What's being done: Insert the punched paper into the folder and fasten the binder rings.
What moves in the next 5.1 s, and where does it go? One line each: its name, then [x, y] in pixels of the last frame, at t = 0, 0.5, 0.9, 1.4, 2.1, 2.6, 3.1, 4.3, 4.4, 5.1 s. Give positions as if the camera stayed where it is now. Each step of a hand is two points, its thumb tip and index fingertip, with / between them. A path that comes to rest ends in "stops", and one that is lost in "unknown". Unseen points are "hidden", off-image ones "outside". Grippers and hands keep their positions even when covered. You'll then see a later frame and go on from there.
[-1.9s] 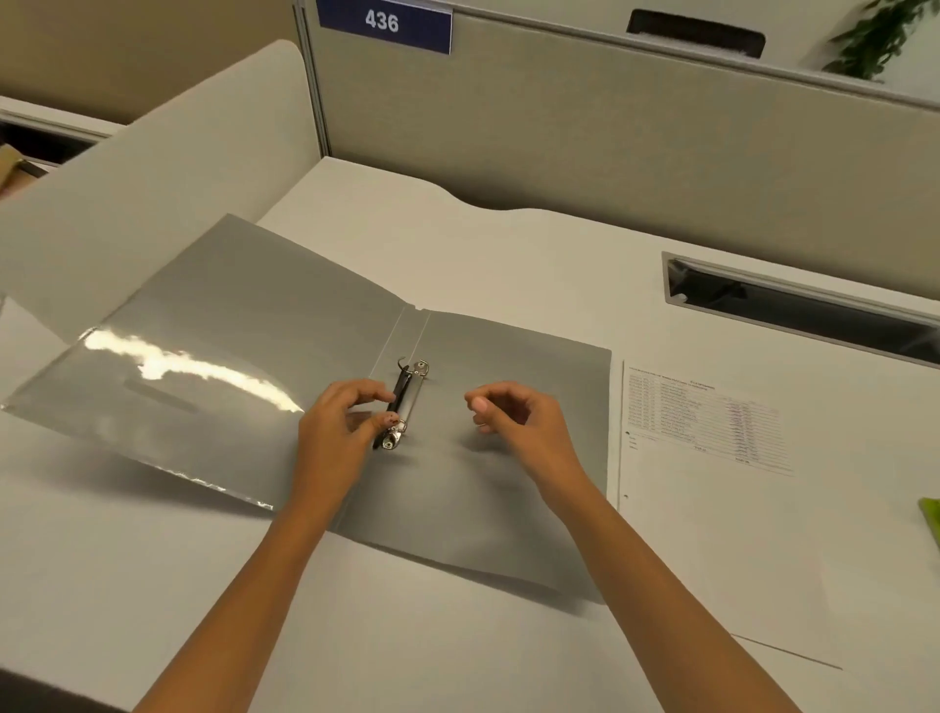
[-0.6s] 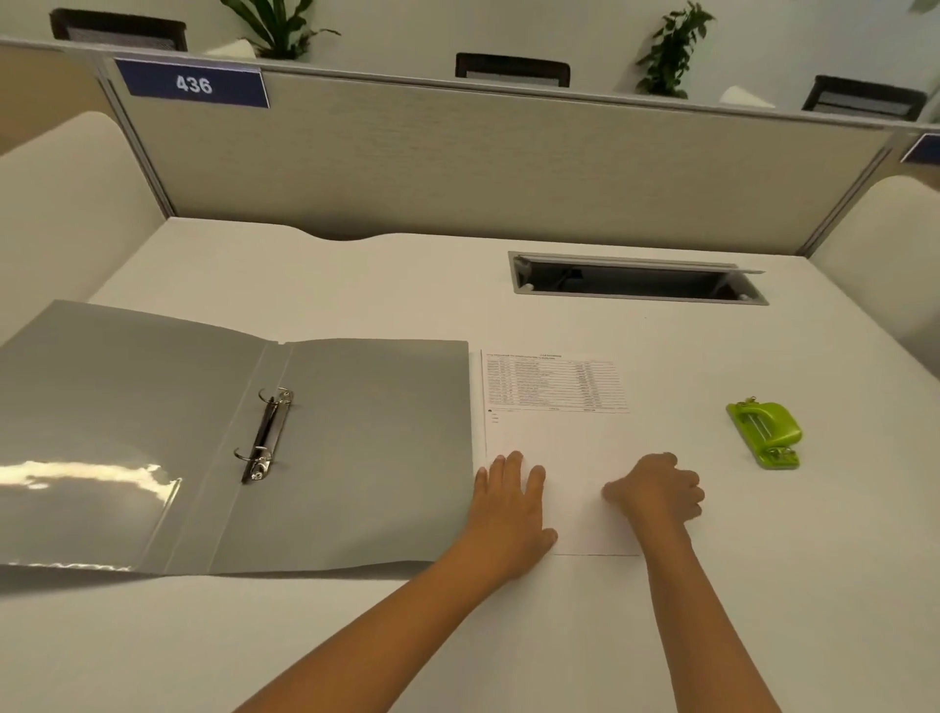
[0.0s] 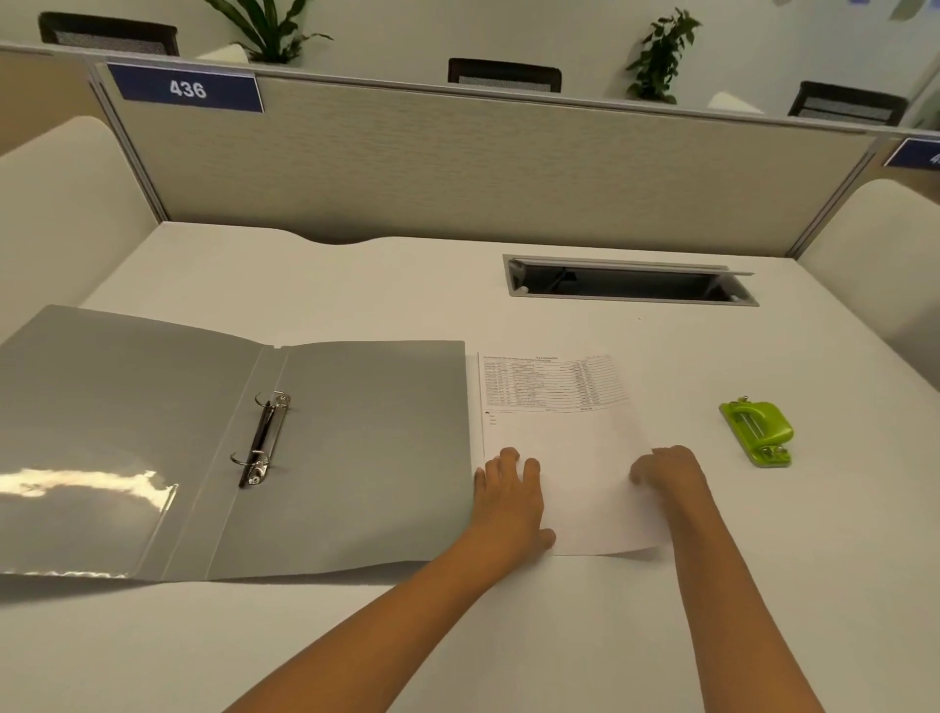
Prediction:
grey ring binder folder: [238, 445] [238, 445] [238, 445] [245, 446] [279, 446] stops
punched printed paper sheets: [566, 448] [585, 397] [467, 391] [421, 412] [423, 419] [428, 415] [433, 416] [422, 413] stops
left hand: [552, 527]/[531, 461] [467, 427]/[484, 410] [212, 431]/[237, 396] [262, 423]/[272, 401] [306, 401]/[318, 394] [338, 400]/[338, 405] [339, 397]/[339, 401] [336, 452]/[339, 457] [333, 451]/[334, 457] [340, 461]/[344, 465]
right hand: [636, 480]/[648, 467] [653, 445]/[664, 418] [528, 438]/[529, 414] [483, 442]/[492, 418] [490, 434]/[502, 411] [495, 432]/[503, 409] [504, 432]/[506, 407] [498, 433]/[503, 408] [498, 429]/[503, 404] [486, 415]/[491, 391]

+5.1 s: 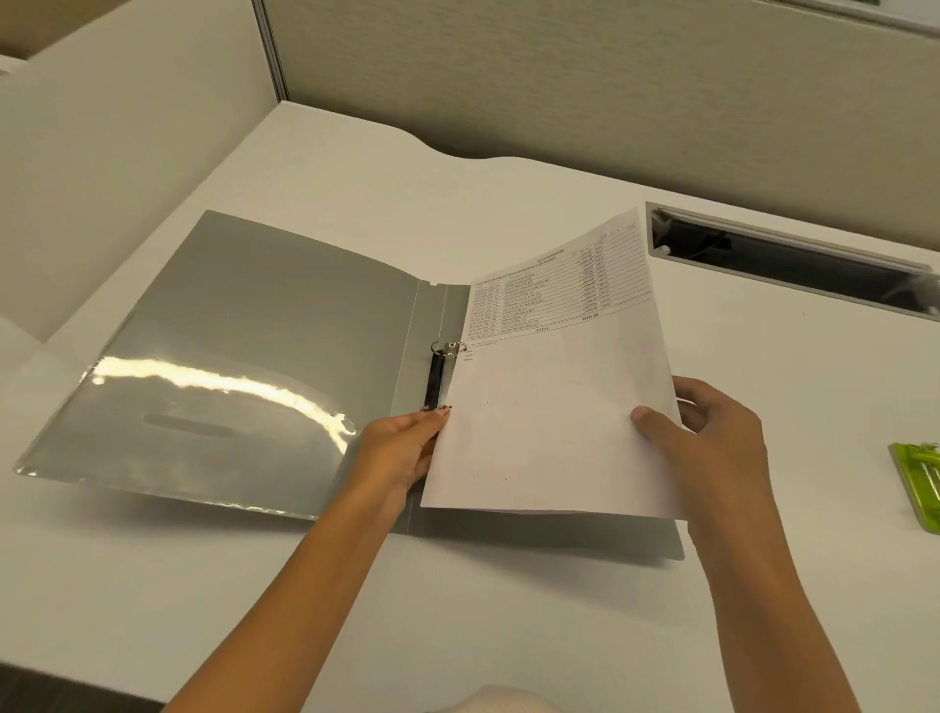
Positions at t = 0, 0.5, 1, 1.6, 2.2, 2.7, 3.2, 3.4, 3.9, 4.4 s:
punched printed paper sheets: [558, 379] [565, 395] [564, 399] [552, 406] [550, 404] [560, 406] stops
left hand: [449, 412]/[452, 417] [459, 418]/[464, 421] [460, 422]/[457, 423] [414, 405]/[420, 409] [421, 416]/[433, 407] [425, 420]/[429, 412] [417, 415]/[432, 409] [423, 412]/[436, 406] [423, 405]/[439, 409] [435, 412]/[446, 413]
right hand: [638, 410]/[647, 380] [646, 422]/[652, 393] [644, 427]/[652, 400] [632, 445]/[643, 420] [484, 412]/[500, 362] [537, 405]/[554, 370] [474, 421]/[471, 415] [473, 420]/[468, 417] [478, 421]/[470, 422] [477, 421]/[472, 427]

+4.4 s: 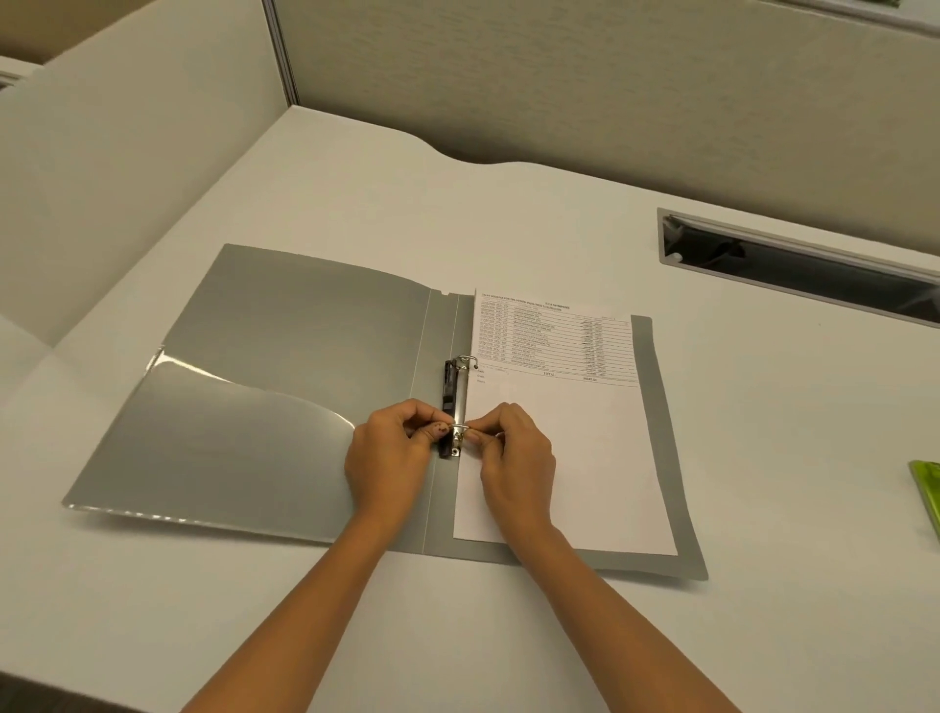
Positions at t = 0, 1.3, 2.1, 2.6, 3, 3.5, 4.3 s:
left hand: [440, 422]/[451, 424] [491, 375]/[489, 371] [454, 391]/[462, 365] [455, 374]/[470, 357] [447, 373]/[470, 357] [435, 372]/[466, 354] [478, 411]/[470, 378]
right hand: [482, 432]/[478, 438] [509, 422]/[505, 429] [468, 403]/[494, 344] [471, 451]/[498, 355] [472, 447]/[494, 355] [471, 444]/[494, 352] [579, 464]/[600, 433]

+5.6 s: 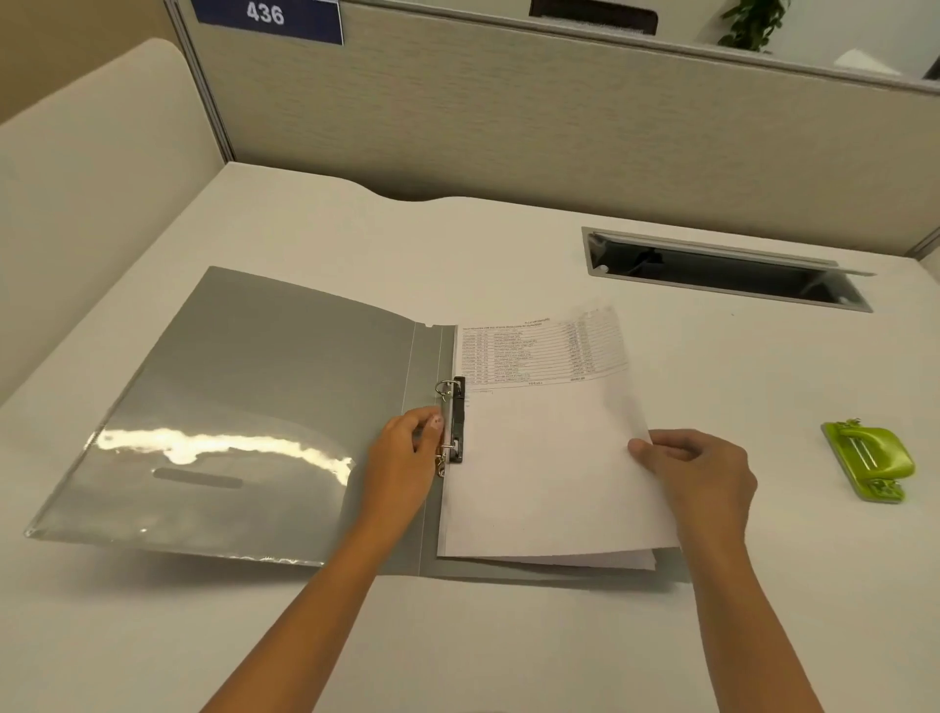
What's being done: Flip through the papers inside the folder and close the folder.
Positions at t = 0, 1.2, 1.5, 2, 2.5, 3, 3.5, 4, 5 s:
punched printed paper sheets: [549, 438] [470, 429] [467, 431] [465, 434] [464, 434] [465, 426] [463, 427] [463, 431] [462, 435]
left hand: [434, 414]/[442, 408] [362, 350]/[373, 361] [334, 352]/[342, 361] [325, 362]/[333, 368] [326, 358]/[334, 363] [328, 355]/[342, 359] [323, 331]/[336, 355] [323, 362]/[326, 363] [317, 370]/[319, 369]
right hand: [635, 436]/[645, 432] [442, 396]/[438, 375] [574, 470]/[594, 452] [615, 481]/[636, 486] [597, 473]/[624, 488] [519, 375]/[525, 375] [325, 388]/[332, 370] [412, 403]/[412, 380] [579, 493]/[632, 483]

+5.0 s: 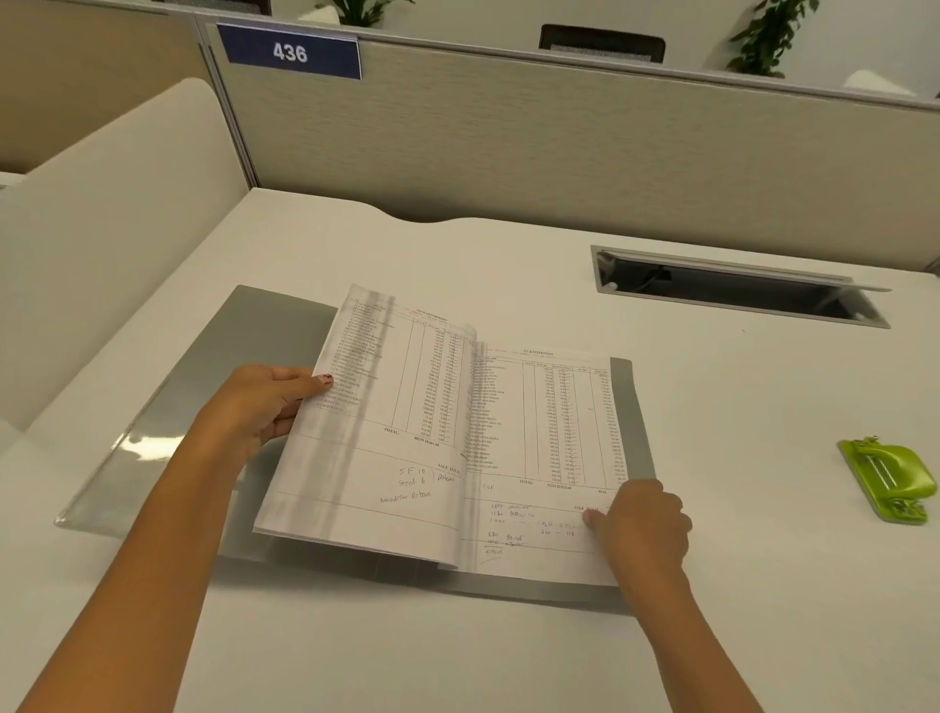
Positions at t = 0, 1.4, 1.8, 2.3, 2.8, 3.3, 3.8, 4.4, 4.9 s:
punched printed paper sheets: [470, 448] [468, 446] [433, 431] [386, 423] [385, 429] [383, 436] [411, 422] [547, 458] [536, 459]
left hand: [331, 383]/[333, 382] [333, 386]/[334, 384] [329, 386]/[330, 386] [311, 349]/[329, 381] [332, 375]/[322, 382] [323, 392]/[312, 398] [373, 363]/[372, 368] [541, 455]/[538, 414] [560, 502]/[543, 448]
right hand: [587, 508]/[641, 499] [601, 487]/[620, 474] [508, 389]/[511, 367] [308, 424]/[319, 394] [498, 445]/[465, 396] [511, 449]/[535, 413] [513, 447]/[535, 412] [633, 397]/[598, 409] [591, 453]/[619, 421]

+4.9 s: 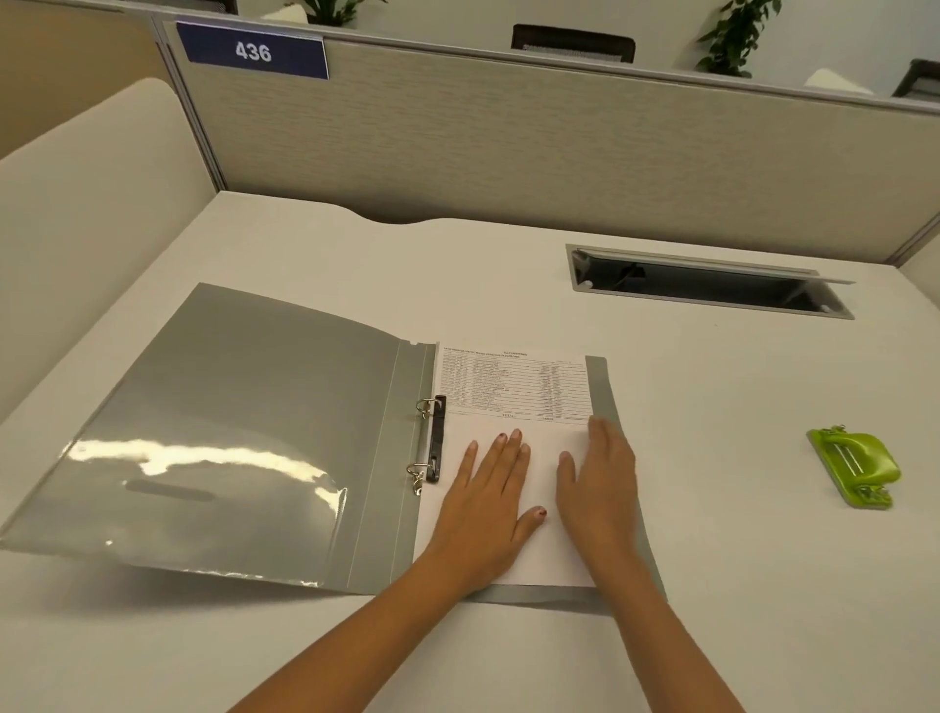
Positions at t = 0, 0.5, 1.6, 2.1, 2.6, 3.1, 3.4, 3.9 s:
grey ring binder folder: [389, 456] [389, 456] [385, 457] [407, 515] [532, 457] [534, 468] [523, 469] [523, 469]
left hand: [539, 503]/[521, 449] [520, 483]/[516, 439] [139, 399]/[90, 406] [296, 293]/[357, 310] [550, 431]/[517, 362] [544, 485]/[534, 415] [536, 496]/[523, 441] [525, 498]/[512, 452]
right hand: [569, 452]/[596, 419] [550, 463]/[581, 430] [553, 464]/[584, 438] [563, 462]/[582, 433] [660, 442]/[620, 431] [657, 476]/[646, 457] [606, 462]/[616, 433] [542, 474]/[572, 431]

